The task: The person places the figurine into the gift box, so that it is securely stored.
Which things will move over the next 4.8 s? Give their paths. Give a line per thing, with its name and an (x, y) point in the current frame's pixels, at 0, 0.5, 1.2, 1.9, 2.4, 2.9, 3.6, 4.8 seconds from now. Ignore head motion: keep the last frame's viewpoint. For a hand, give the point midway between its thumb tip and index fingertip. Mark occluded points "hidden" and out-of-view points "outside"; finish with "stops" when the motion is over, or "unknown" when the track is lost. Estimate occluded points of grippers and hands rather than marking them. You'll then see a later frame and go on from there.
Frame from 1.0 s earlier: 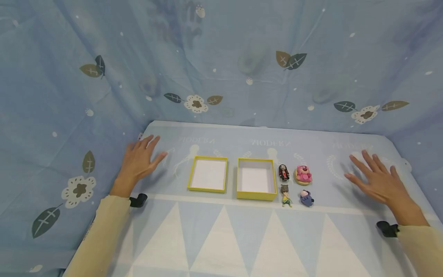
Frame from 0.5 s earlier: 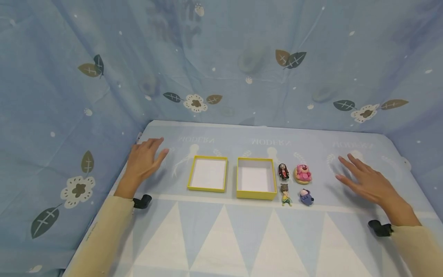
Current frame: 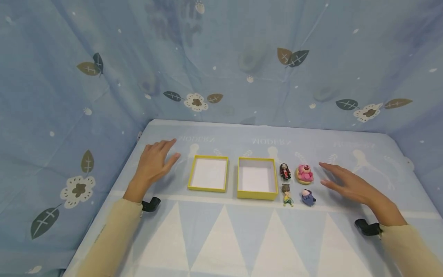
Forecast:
left hand: (175, 147) (190, 147) (227, 160) (242, 169) (245, 175) stops
right hand: (319, 174) (308, 174) (303, 174) (303, 175) (304, 175) (303, 175) (304, 175) (301, 172)

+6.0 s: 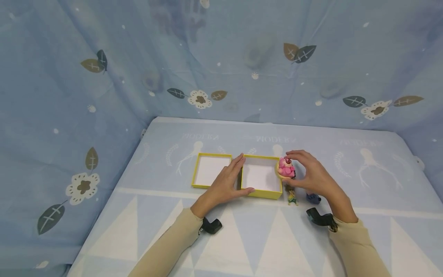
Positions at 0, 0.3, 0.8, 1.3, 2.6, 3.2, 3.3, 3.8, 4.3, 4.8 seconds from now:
pink bear figurine: (286, 168) (279, 167) (272, 168) (269, 169) (268, 173) stops
right hand: (283, 169) (278, 168) (269, 169) (267, 170) (266, 175) stops

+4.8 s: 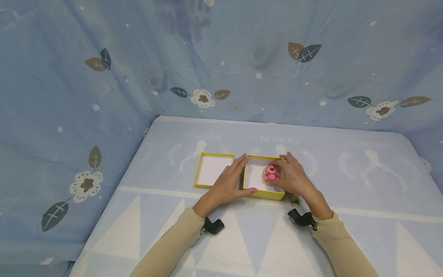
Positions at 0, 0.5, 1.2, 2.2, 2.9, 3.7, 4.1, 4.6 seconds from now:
blue donkey figurine: hidden (316, 197) (316, 197) (318, 193) (320, 187) (315, 185) (313, 184) (305, 175)
right hand: (268, 174) (290, 172) (304, 192) (313, 197) (316, 190) (311, 188) (309, 186) (301, 178)

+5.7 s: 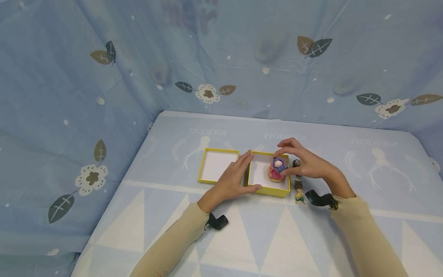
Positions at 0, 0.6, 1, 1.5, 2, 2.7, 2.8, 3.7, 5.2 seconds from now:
blue donkey figurine: (280, 165) (269, 171) (268, 174) (269, 177) (269, 178) (270, 181) (270, 182) (272, 183) (274, 185)
right hand: (276, 167) (266, 173) (265, 176) (267, 179) (266, 181) (268, 183) (269, 183) (269, 185) (272, 187)

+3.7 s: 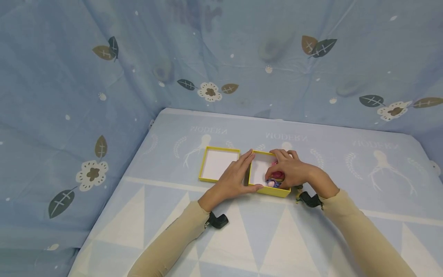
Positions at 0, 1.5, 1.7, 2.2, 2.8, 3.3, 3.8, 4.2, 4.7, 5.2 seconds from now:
right hand: (270, 185) (273, 186) (273, 186) (273, 187) (273, 187) (270, 185) (273, 171) (301, 158) (298, 170) (298, 167)

